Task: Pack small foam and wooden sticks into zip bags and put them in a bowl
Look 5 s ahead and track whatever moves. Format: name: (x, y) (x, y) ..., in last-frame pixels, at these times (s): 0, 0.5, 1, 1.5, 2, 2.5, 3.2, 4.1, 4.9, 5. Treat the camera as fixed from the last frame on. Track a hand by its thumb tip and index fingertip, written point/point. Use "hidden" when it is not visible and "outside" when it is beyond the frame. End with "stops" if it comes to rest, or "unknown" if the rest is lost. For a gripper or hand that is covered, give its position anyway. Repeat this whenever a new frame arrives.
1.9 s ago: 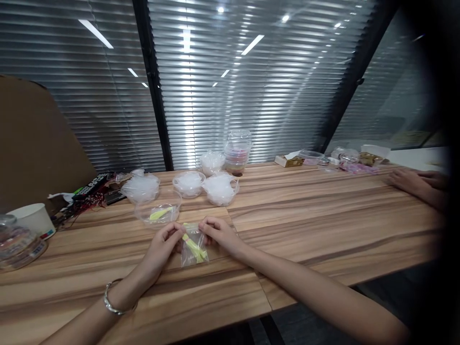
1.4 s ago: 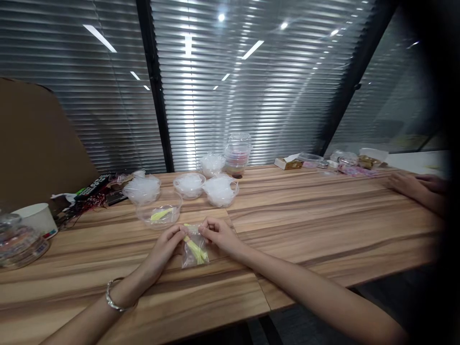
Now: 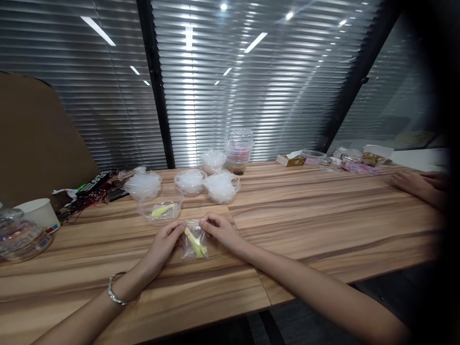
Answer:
clear zip bag filled with yellow foam sticks: (194, 241) (191, 232) (149, 189) (167, 208) stops
bundle of yellow foam sticks: (191, 224) (191, 224) (191, 224) (194, 227) (196, 225) (246, 184) (253, 185) hidden hidden hidden
small clear zip bag: hidden hidden hidden hidden hidden hidden (244, 172) (196, 243) (195, 253) (194, 255)
bundle of pale wooden sticks: hidden hidden hidden hidden hidden hidden (280, 217) (280, 217) (237, 222) (232, 222)
left hand: (188, 224)/(191, 228) (186, 223)/(185, 227) (151, 199)/(149, 188) (152, 200)/(150, 191) unknown
right hand: (201, 222)/(204, 231) (209, 211)/(205, 218) (206, 224)/(203, 222) (205, 232)/(203, 227) (204, 223)/(203, 220) (241, 185)/(238, 179) (244, 183)/(255, 162) (241, 198)/(244, 200) (269, 210)/(267, 209) (265, 209)/(263, 208)

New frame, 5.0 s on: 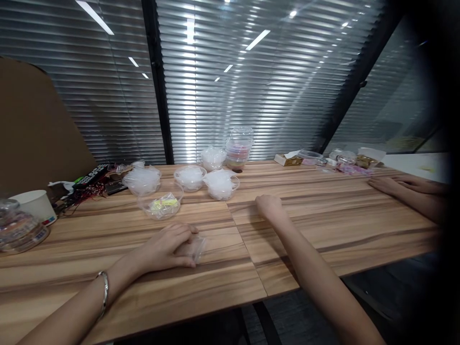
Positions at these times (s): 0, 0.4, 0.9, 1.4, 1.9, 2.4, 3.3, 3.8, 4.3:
bundle of yellow foam sticks: hidden hidden (218, 212) (206, 248) hidden hidden (211, 223) (203, 224) (198, 221)
small clear zip bag: (194, 248) (193, 250) (188, 240) (192, 239) (197, 240) (197, 237) (189, 227) stops
bundle of pale wooden sticks: (232, 218) (211, 220) (211, 216) (216, 215) stops
left hand: (193, 265)/(193, 246) (194, 268)/(207, 238) (195, 252)/(197, 217) (198, 253)/(199, 218) (201, 255)/(206, 223) (199, 250)/(205, 222) (193, 240)/(194, 211) stops
right hand: (263, 206)/(261, 205) (215, 220)/(206, 216) (212, 216)/(206, 219) (208, 249)/(194, 254) (202, 249)/(193, 245) (201, 250)/(190, 247) (218, 203)/(207, 207) (208, 208)/(205, 219) (206, 214)/(205, 210)

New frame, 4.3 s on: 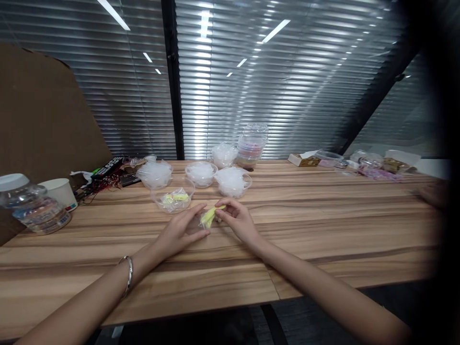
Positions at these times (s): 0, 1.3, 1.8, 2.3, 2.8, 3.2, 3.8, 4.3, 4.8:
bundle of yellow foam sticks: (209, 217) (197, 231) (202, 235) (205, 225) (205, 217) (201, 217) (194, 254) (193, 261) (202, 243)
small clear zip bag: (201, 221) (197, 228) (206, 234) (206, 225) (206, 221) (203, 222) (202, 252) (200, 258) (203, 238)
left hand: (206, 233)/(207, 205) (205, 237)/(208, 210) (211, 247)/(217, 216) (205, 223)/(207, 211) (199, 216)/(203, 209) (200, 216)/(200, 213) (206, 244)/(210, 231) (207, 245)/(205, 236) (203, 225)/(199, 226)
right hand: (218, 211)/(217, 207) (209, 228)/(206, 230) (208, 230)/(204, 233) (215, 216)/(212, 215) (215, 220)/(217, 219) (215, 217)/(213, 215) (213, 236)/(215, 240) (208, 243)/(211, 244) (207, 225)/(210, 234)

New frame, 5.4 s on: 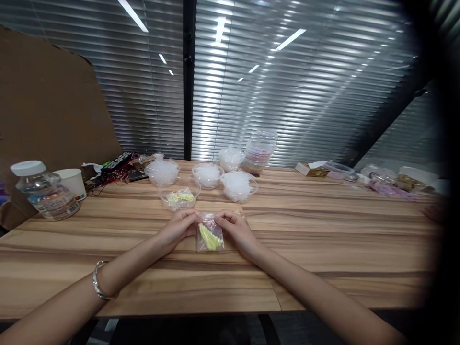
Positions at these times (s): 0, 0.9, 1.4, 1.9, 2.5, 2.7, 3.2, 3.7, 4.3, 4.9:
bundle of yellow foam sticks: (209, 238) (210, 241) (207, 244) (209, 255) (214, 239) (210, 244) (209, 259) (208, 239) (179, 190) (173, 187)
small clear zip bag: (210, 233) (211, 237) (208, 240) (209, 251) (214, 235) (211, 240) (211, 256) (209, 233) (182, 193) (177, 191)
bundle of pale wooden sticks: (234, 216) (234, 216) (234, 216) (234, 216) (234, 216) (234, 216) (234, 216) (229, 218) (224, 219) (263, 190)
left hand: (203, 218)/(205, 221) (203, 221)/(204, 225) (206, 223)/(204, 225) (211, 231)/(210, 235) (205, 219)/(207, 223) (204, 220)/(205, 225) (211, 232)/(207, 238) (204, 217)/(202, 225) (184, 204)/(179, 201) (179, 204)/(182, 203)
right hand: (216, 218)/(217, 224) (218, 220)/(222, 226) (215, 223)/(218, 231) (212, 231)/(215, 240) (219, 218)/(222, 226) (216, 221)/(220, 231) (211, 235)/(215, 246) (220, 218)/(216, 227) (233, 223)/(221, 220) (261, 187)/(255, 178)

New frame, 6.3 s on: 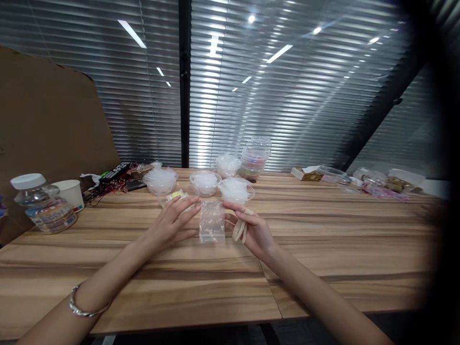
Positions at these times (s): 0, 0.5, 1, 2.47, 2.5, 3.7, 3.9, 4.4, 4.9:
bundle of pale wooden sticks: (240, 230) (232, 241) (229, 241) (209, 216) (209, 216) (206, 229) (205, 230) (209, 235) (212, 238)
small clear zip bag: (212, 221) (217, 251) (220, 252) (204, 235) (204, 236) (202, 241) (203, 240) (196, 235) (195, 237)
left hand: (194, 229)/(201, 210) (205, 250)/(209, 251) (217, 262)/(221, 247) (208, 223)/(208, 208) (207, 222)/(208, 208) (200, 231)/(210, 225) (206, 234)/(214, 227) (210, 236)/(213, 238) (209, 239)/(212, 240)
right hand: (237, 213)/(225, 205) (222, 226)/(211, 220) (223, 216)/(211, 221) (214, 227)/(209, 216) (215, 226)/(209, 216) (218, 233)/(210, 223) (220, 233)/(211, 228) (219, 238)/(207, 232) (217, 233)/(211, 227)

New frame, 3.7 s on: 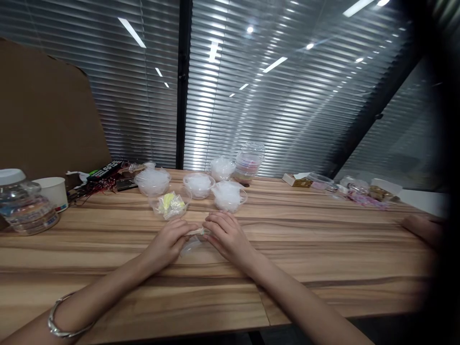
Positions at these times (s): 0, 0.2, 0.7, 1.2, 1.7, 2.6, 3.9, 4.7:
bundle of pale wooden sticks: (197, 232) (195, 233) (198, 239) (202, 241) (200, 229) (203, 251) (212, 216) (204, 229)
small clear zip bag: (192, 244) (193, 244) (186, 239) (186, 241) (189, 245) (186, 243) (188, 243) (189, 234)
left hand: (190, 234)/(201, 228) (197, 238)/(205, 230) (200, 240)/(204, 242) (200, 243)/(202, 244) (196, 231)/(197, 228) (201, 248)/(203, 250) (189, 261)/(203, 229) (198, 249)/(196, 222)
right hand: (209, 236)/(201, 227) (211, 237)/(202, 231) (210, 242)/(198, 235) (208, 236)/(202, 231) (204, 244)/(198, 240) (204, 243)/(200, 242) (219, 218)/(217, 216) (213, 224)/(208, 228)

